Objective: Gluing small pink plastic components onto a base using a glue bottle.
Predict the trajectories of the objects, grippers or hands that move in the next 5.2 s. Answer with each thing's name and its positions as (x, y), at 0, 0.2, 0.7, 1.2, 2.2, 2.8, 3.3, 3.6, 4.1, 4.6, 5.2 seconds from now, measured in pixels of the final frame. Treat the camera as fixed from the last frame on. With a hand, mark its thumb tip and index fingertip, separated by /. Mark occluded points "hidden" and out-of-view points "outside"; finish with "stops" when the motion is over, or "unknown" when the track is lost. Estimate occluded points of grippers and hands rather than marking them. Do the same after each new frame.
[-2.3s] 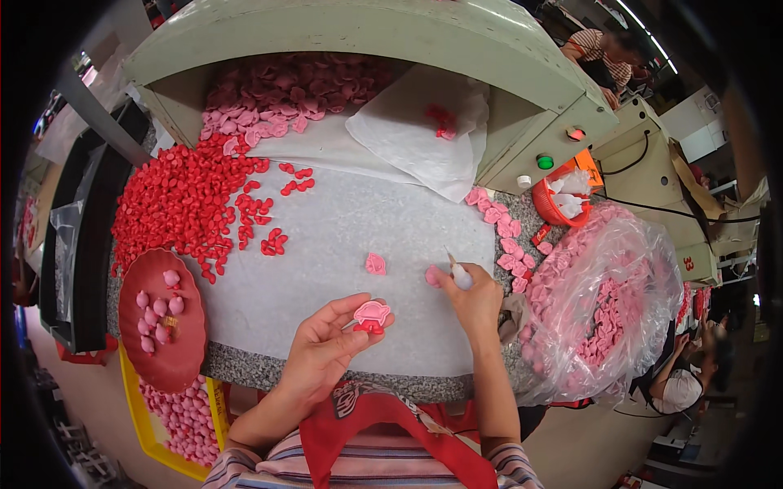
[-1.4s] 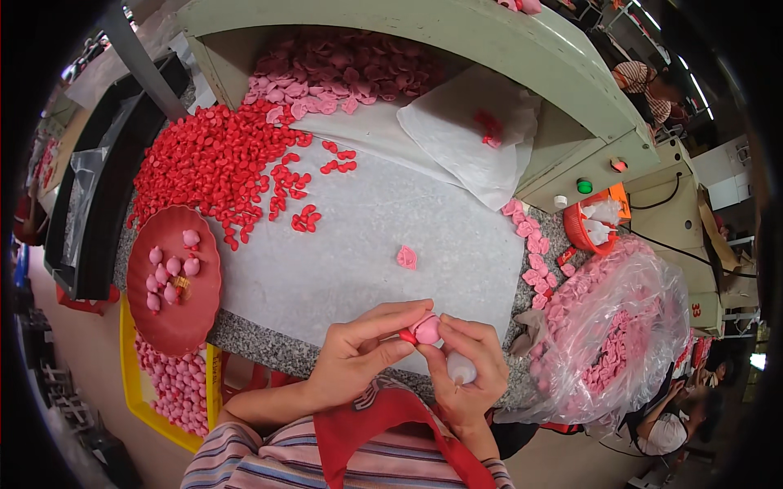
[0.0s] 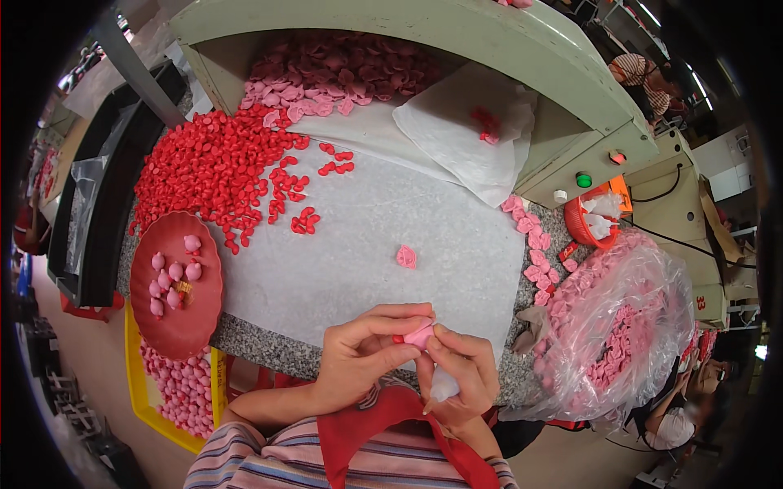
small glue bottle with needle tip: (443, 385) (441, 387) (432, 396) (432, 400) (456, 339) (443, 324) (444, 345) (415, 338) (409, 386) (434, 406) (411, 397)
pink toy base with red feet: (412, 336) (412, 334) (409, 340) (409, 342) (402, 332) (417, 288) (398, 306) (367, 302) (365, 343) (391, 376) (359, 350)
pink plastic half shell: (420, 335) (419, 333) (416, 339) (416, 343) (403, 332) (410, 284) (387, 303) (357, 300) (353, 341) (381, 376) (358, 358)
left hand: (407, 352)/(419, 319) (406, 352)/(417, 318) (406, 358)/(414, 325) (403, 358)/(414, 328) (409, 349)/(415, 314) (392, 278)/(419, 276) (380, 319)/(404, 285) (353, 316)/(375, 282) (344, 365)/(372, 329) (381, 405)/(396, 357) (346, 378)/(355, 347)
right hand: (418, 348)/(433, 339) (416, 348)/(431, 341) (411, 358)/(426, 352) (408, 362)/(423, 355) (421, 333)/(427, 327) (407, 307)/(432, 294) (394, 326)/(415, 310) (371, 321)/(383, 302) (356, 360)/(385, 346) (381, 393)/(409, 379) (369, 367)/(387, 369)

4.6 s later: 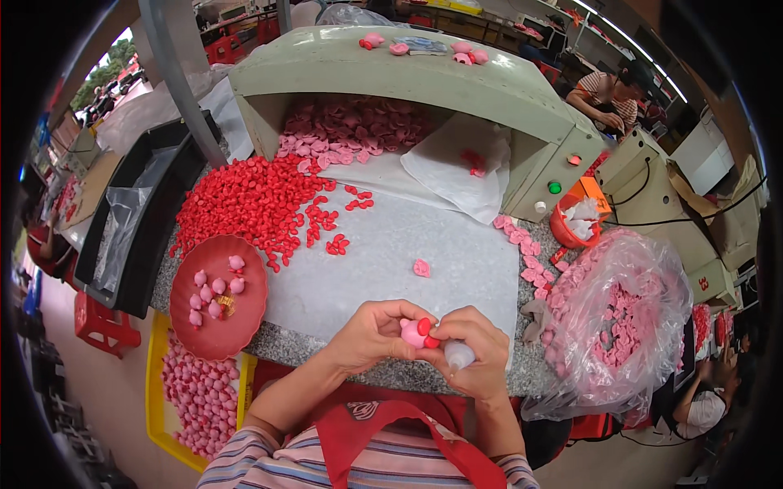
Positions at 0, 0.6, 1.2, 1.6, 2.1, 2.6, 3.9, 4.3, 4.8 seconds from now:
small glue bottle with needle tip: (458, 355) (438, 353) (431, 338) (438, 331) (452, 331) (447, 332) (454, 304) (447, 300) (442, 298)
pink toy base with red feet: (420, 333) (393, 312) (391, 301) (399, 298) (411, 307) (409, 309) stops
pink plastic half shell: (412, 333) (393, 319) (390, 306) (397, 302) (404, 307) stops
left hand: (414, 353)/(423, 322) (386, 325)/(390, 314) (392, 314)/(391, 303) (402, 315)/(404, 296) (411, 330)/(417, 294) (410, 334)/(414, 299) (402, 314)/(417, 292) (403, 310)/(418, 296) (402, 301)/(417, 293)
right hand: (413, 351)/(434, 330) (401, 332)/(416, 327) (404, 318)/(412, 310) (411, 317)/(419, 308) (419, 332)/(426, 305) (413, 324)/(422, 305) (426, 313)/(428, 289) (417, 318)/(413, 300) (416, 312)/(413, 299)

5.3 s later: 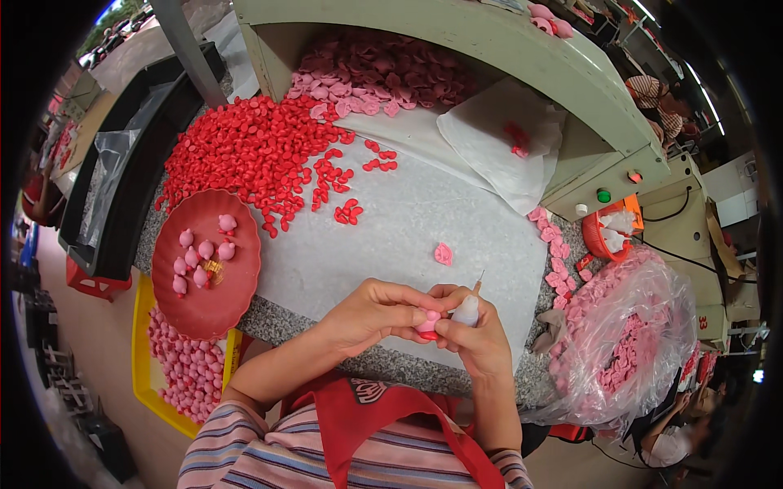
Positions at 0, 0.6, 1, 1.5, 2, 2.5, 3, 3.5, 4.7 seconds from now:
small glue bottle with needle tip: (466, 311) (456, 344) (460, 345) (463, 337) (463, 339) (467, 331) (465, 334) (440, 315) (429, 305)
pink toy base with red feet: (428, 325) (430, 313) (427, 321) (428, 315) (428, 316) (431, 289) (419, 299) (238, 239) (226, 223)
pink plastic half shell: (428, 320) (427, 310) (425, 317) (426, 311) (425, 312) (426, 294) (415, 305) (237, 239) (226, 222)
left hand: (421, 312)/(437, 303) (421, 309)/(429, 299) (418, 325)/(421, 315) (421, 321)/(422, 310) (418, 323)/(421, 313) (411, 278)/(429, 272) (405, 297)/(424, 278) (255, 246)/(250, 233) (248, 215)/(239, 197)
right hand: (434, 324)/(435, 307) (422, 328)/(448, 310) (423, 332)/(436, 318) (420, 325)/(436, 311) (422, 324)/(434, 314) (431, 313)/(456, 302) (425, 316)/(442, 311) (406, 313)/(417, 296) (398, 303)/(412, 276)

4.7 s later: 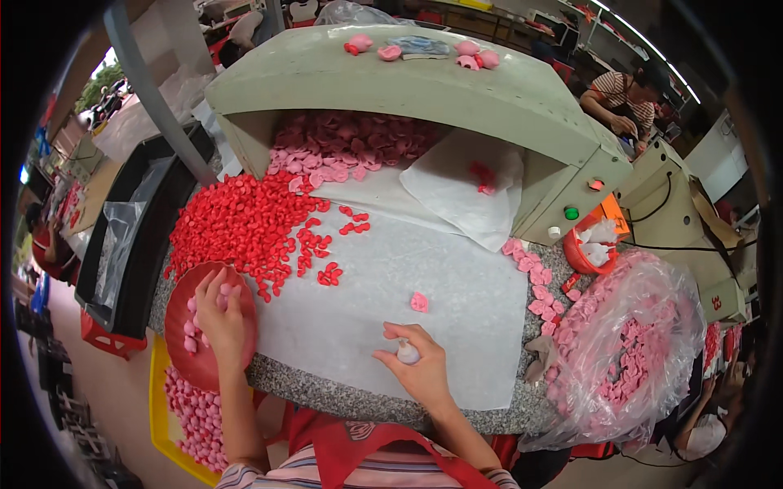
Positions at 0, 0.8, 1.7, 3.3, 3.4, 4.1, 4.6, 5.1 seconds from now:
small glue bottle with needle tip: (407, 352) (479, 369) (452, 407) (421, 417) (422, 419) (424, 418) (426, 414) (432, 412)
pink toy base with red feet: hidden (472, 166) (397, 351) (392, 356) (392, 356) (392, 354) (390, 356) (384, 355)
left hand: (242, 284)/(233, 269) (474, 153)/(469, 138) (383, 360)/(398, 328) (379, 369)/(394, 331) unknown
right hand: (378, 353)/(388, 327) (449, 362)/(461, 345) (432, 403)/(455, 381) (411, 404)/(418, 392) (411, 407)/(417, 393) (405, 404)/(416, 392) (412, 402)/(421, 390) (415, 399)/(429, 388)

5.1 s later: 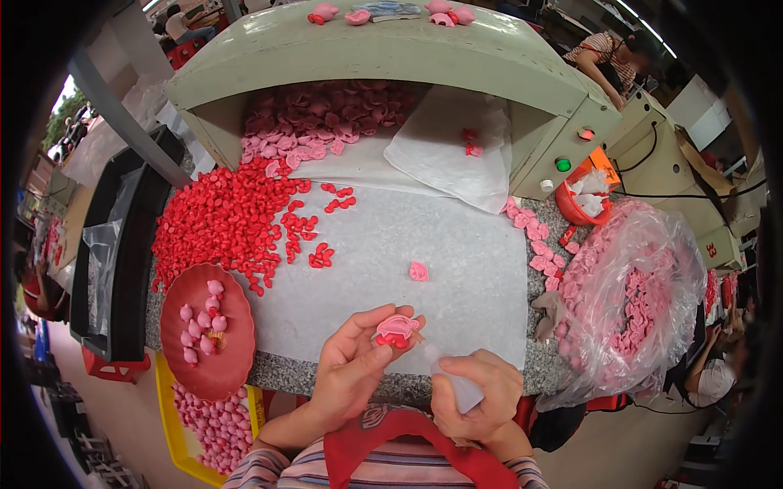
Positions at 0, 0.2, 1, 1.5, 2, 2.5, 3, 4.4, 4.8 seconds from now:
small glue bottle with needle tip: (456, 384) (460, 384) (468, 384) (461, 386) (453, 395) (457, 396) (454, 404) hidden (513, 299)
pink toy base with red feet: (395, 330) (394, 330) (391, 328) (389, 327) (390, 328) (391, 329) (392, 329) (407, 336) (416, 327)
right hand: (435, 372)/(449, 359) (439, 371)/(454, 359) (446, 372)/(461, 360) (442, 376)/(456, 362) (433, 382)/(444, 371) (438, 385)/(450, 370) (439, 396)/(448, 382) (531, 246)/(541, 244) (493, 300)/(502, 294)

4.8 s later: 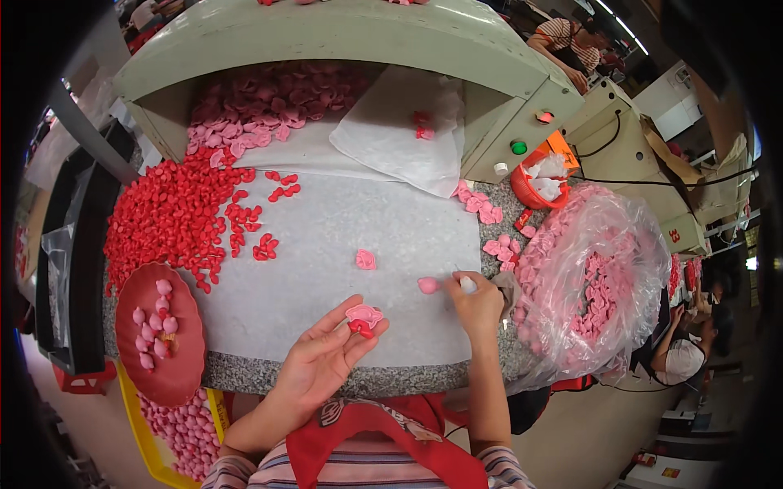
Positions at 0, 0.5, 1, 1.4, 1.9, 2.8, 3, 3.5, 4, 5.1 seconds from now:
small glue bottle with needle tip: (467, 285) (444, 340) (414, 372) (415, 377) (408, 385) (412, 388) (429, 357) (424, 369) (424, 371) (407, 361)
pink toy base with red feet: (363, 319) (372, 325) (366, 332) (369, 336) (373, 333) (370, 330) (374, 342) (366, 355) (361, 356) (372, 328)
pink plastic half shell: (427, 285) (406, 319) (379, 331) (382, 332) (381, 333) (375, 330) (376, 343) (364, 354) (358, 354) (364, 324)
left hand: (345, 327)/(359, 298) (353, 335)/(363, 304) (361, 349)/(365, 310) (364, 354)/(369, 316) (360, 346)/(369, 321) (357, 342)/(364, 327) (349, 352)/(361, 339) (359, 376)/(353, 349) (360, 383)/(346, 342) (345, 325)/(370, 311)
right hand: (446, 286)/(456, 280) (408, 329)/(411, 305) (381, 341)/(384, 323) (382, 342)/(386, 328) (381, 342)/(385, 334) (392, 343)/(383, 334) (387, 356)/(397, 330) (373, 370)/(386, 345) (380, 366)/(388, 354) (370, 344)/(393, 328)

